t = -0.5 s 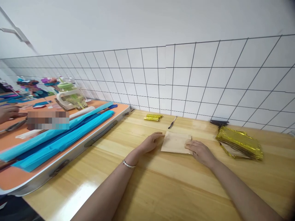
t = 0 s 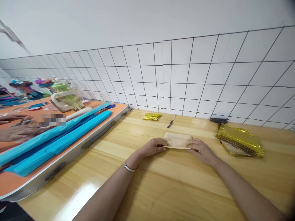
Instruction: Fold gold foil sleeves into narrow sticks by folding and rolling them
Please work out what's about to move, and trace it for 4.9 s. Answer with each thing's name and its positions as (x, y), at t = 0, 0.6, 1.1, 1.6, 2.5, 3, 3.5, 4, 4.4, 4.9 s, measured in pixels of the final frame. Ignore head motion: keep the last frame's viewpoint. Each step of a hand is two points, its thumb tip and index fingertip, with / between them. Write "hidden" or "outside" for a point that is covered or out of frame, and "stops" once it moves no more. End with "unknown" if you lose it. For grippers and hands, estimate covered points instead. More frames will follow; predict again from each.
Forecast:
gold foil sleeve with tan paper backing: (178, 141) (178, 150) (180, 147) (181, 148) (181, 144) stops
left hand: (166, 150)/(169, 149) (164, 157)/(167, 155) (169, 141)/(169, 143) (173, 144)/(172, 143) (173, 139)/(170, 134) (172, 137)/(171, 129) stops
right hand: (189, 151)/(186, 150) (191, 163)/(192, 161) (190, 147)/(192, 149) (191, 149)/(191, 148) (190, 144)/(192, 143) (193, 142)/(193, 144) (195, 142)/(195, 143) (195, 142)/(195, 142) (195, 142)/(195, 142) (196, 141)/(195, 144)

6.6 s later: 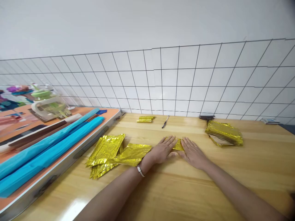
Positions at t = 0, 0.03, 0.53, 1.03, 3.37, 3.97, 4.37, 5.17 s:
gold foil sleeve with tan paper backing: (178, 145) (178, 145) (177, 143) (173, 143) hidden (180, 145) (177, 144) (178, 143)
small bunch of gold foil sleeves: (106, 153) (106, 153) (106, 153) (106, 153) (226, 130) (222, 129) stops
single flat gold foil sleeve with tan back: (131, 154) (131, 154) (131, 154) (131, 154) (206, 140) (204, 134) (204, 134) (201, 135)
left hand: (175, 155)/(177, 141) (177, 155)/(179, 142) (175, 154)/(178, 142) (170, 154)/(168, 141) (224, 135)/(223, 127) (177, 147)/(181, 139) (175, 160)/(178, 145) unknown
right hand: (182, 154)/(182, 141) (182, 154)/(182, 141) (171, 151)/(174, 138) (177, 154)/(179, 140) unknown

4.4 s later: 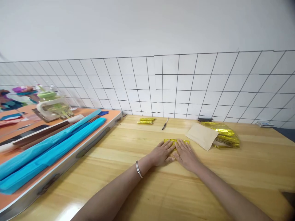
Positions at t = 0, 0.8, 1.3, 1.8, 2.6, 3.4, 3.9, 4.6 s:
single flat gold foil sleeve with tan back: (202, 136) (200, 137) (218, 126) (214, 127) stops
right hand: (175, 153)/(176, 143) (213, 141)/(204, 137) (226, 123)/(227, 121) (217, 126)/(219, 122) (178, 156)/(179, 143) (182, 156)/(181, 142) (181, 153)/(181, 142) (187, 155)/(183, 150)

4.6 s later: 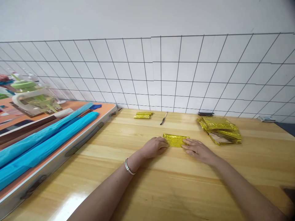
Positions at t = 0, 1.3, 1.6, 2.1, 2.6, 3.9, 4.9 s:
gold foil sleeve with tan paper backing: (176, 141) (177, 142) (177, 138) (178, 143) (180, 145) (178, 146) (181, 143)
left hand: (166, 148)/(169, 149) (169, 146)/(169, 136) (168, 142)/(170, 135) (162, 148)/(167, 148) (165, 143)/(166, 146) (168, 141)/(168, 141) (171, 140)/(173, 140)
right hand: (188, 152)/(183, 147) (187, 146)/(187, 141) (187, 139)/(187, 139) (192, 153)/(187, 155) (190, 148)/(193, 156) (190, 147)/(192, 149) (193, 146)/(192, 143)

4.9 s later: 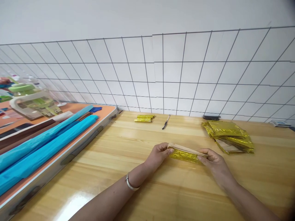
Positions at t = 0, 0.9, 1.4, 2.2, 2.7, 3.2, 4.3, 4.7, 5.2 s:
gold foil sleeve with tan paper backing: (185, 153) (183, 154) (186, 156) (185, 155) (185, 154) (183, 154) (183, 155) (184, 156) (186, 162)
left hand: (174, 150)/(175, 150) (169, 148)/(171, 151) (172, 148)/(174, 151) (182, 179)/(188, 162) (181, 181)/(187, 161) (176, 158)/(176, 158) (175, 160)/(175, 151) (172, 159)/(176, 159) (172, 165)/(173, 166)
right hand: (199, 157)/(198, 153) (199, 154)/(196, 150) (204, 153)/(200, 157) (198, 152)/(196, 153) (183, 177)/(181, 156) (193, 160)/(190, 157) (193, 162)/(192, 156) (197, 166)/(192, 165) (198, 175)/(193, 176)

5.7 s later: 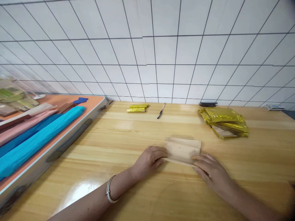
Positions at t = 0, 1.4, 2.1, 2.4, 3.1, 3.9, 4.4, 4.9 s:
gold foil sleeve with tan paper backing: (183, 151) (182, 153) (184, 154) (181, 156) (179, 154) (174, 146) stops
left hand: (165, 160)/(169, 157) (172, 168)/(179, 163) (178, 169)/(179, 167) (175, 173)/(180, 165) (175, 173)/(178, 159) (180, 180)/(182, 161) (178, 177)/(176, 155) (178, 177)/(176, 154)
right hand: (198, 168)/(193, 167) (198, 159)/(195, 154) (193, 148)/(190, 137) (191, 155)/(184, 151) (188, 162)/(183, 152) (176, 139)/(172, 134) (181, 154)/(175, 145) (181, 156)/(176, 145)

